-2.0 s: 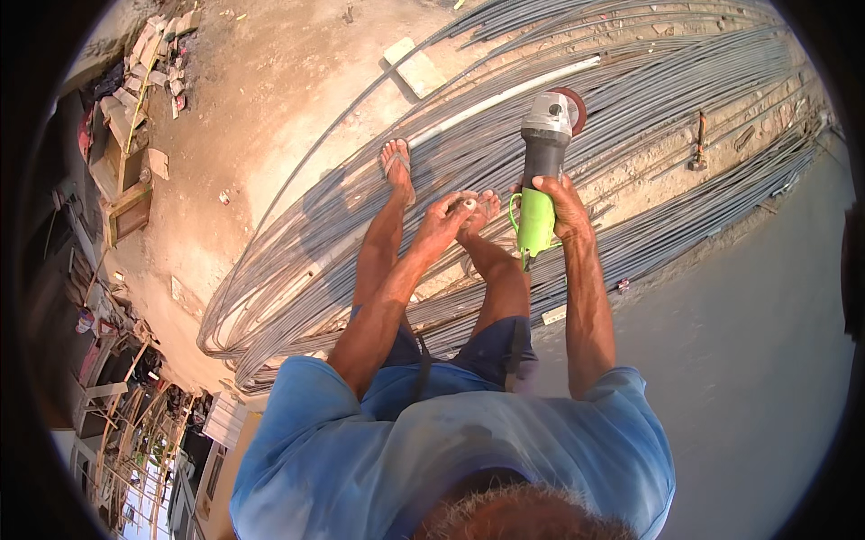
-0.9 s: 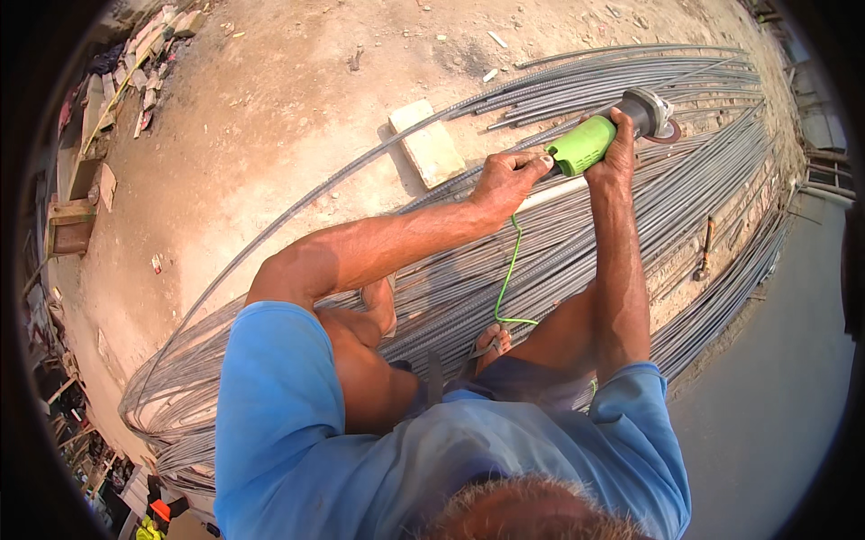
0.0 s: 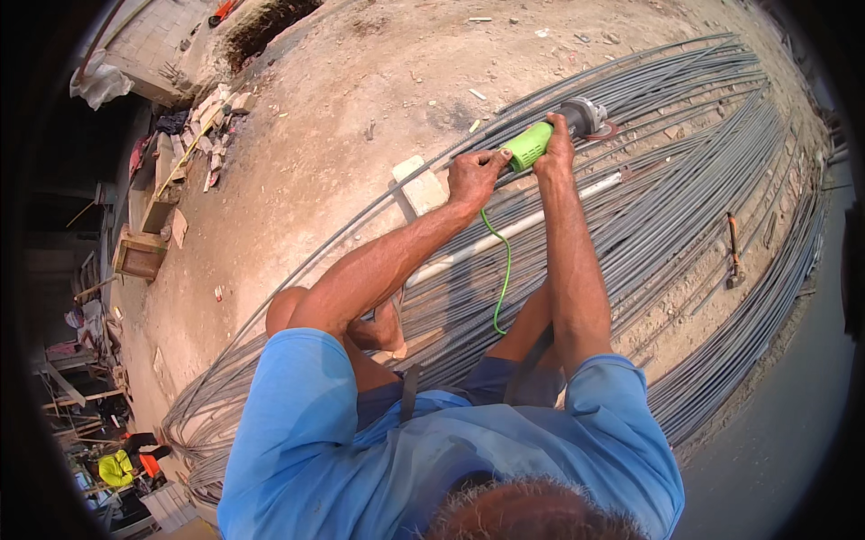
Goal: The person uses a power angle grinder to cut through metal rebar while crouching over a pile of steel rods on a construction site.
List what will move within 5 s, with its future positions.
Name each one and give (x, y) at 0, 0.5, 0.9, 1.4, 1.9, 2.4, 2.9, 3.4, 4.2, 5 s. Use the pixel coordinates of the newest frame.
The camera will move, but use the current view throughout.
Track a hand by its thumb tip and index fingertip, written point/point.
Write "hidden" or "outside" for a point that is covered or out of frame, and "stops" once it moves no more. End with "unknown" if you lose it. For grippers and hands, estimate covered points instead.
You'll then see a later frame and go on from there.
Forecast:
green angle grinder: (551, 132) (535, 142) (503, 157) (442, 179) (433, 185) (434, 186) (437, 185) stops
left hand: (509, 154)/(501, 171) (497, 210)/(470, 213) (386, 199)/(374, 201) (402, 185)/(396, 200) (403, 187)/(395, 203) stops
right hand: (546, 115)/(542, 123) (527, 125)/(528, 133) (495, 173)/(502, 160) (430, 187)/(445, 178) (423, 195)/(439, 183) (424, 195)/(438, 183) (427, 196)/(441, 184) stops

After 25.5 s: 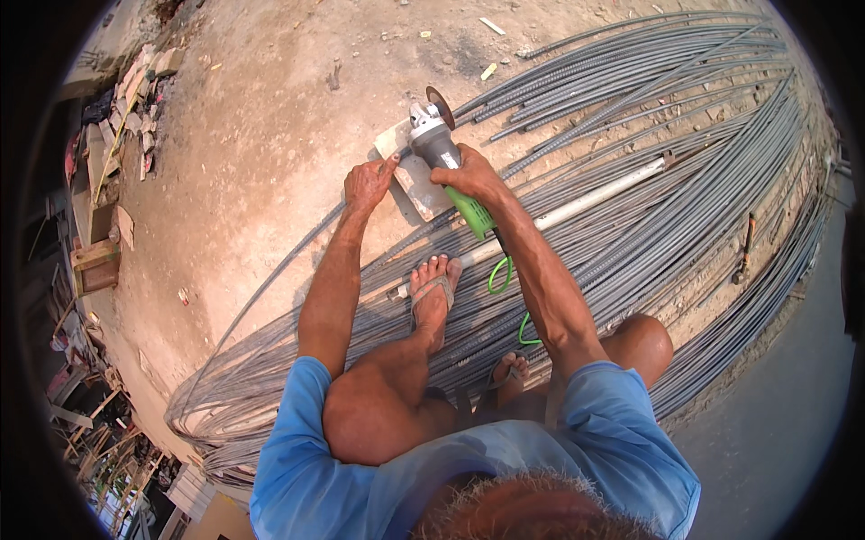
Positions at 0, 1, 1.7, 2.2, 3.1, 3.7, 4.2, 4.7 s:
green angle grinder: (445, 157) (602, 200) (595, 196) (588, 188) (445, 163) stops
long steel rebar rod: (338, 209) (320, 190) (328, 180) stops
long steel rebar rod: hidden (394, 249) (394, 249) (383, 227) (352, 186) stops
left hand: (399, 158)/(387, 172) (371, 139)/(362, 146) (402, 214)/(395, 213) (413, 215)/(403, 220) (376, 173)/(364, 179) stops
right hand: (435, 178)/(447, 159) (586, 202)/(592, 194) (581, 197)/(587, 191) (572, 189)/(580, 182) (436, 186)/(451, 154) (435, 182)/(451, 154) stops

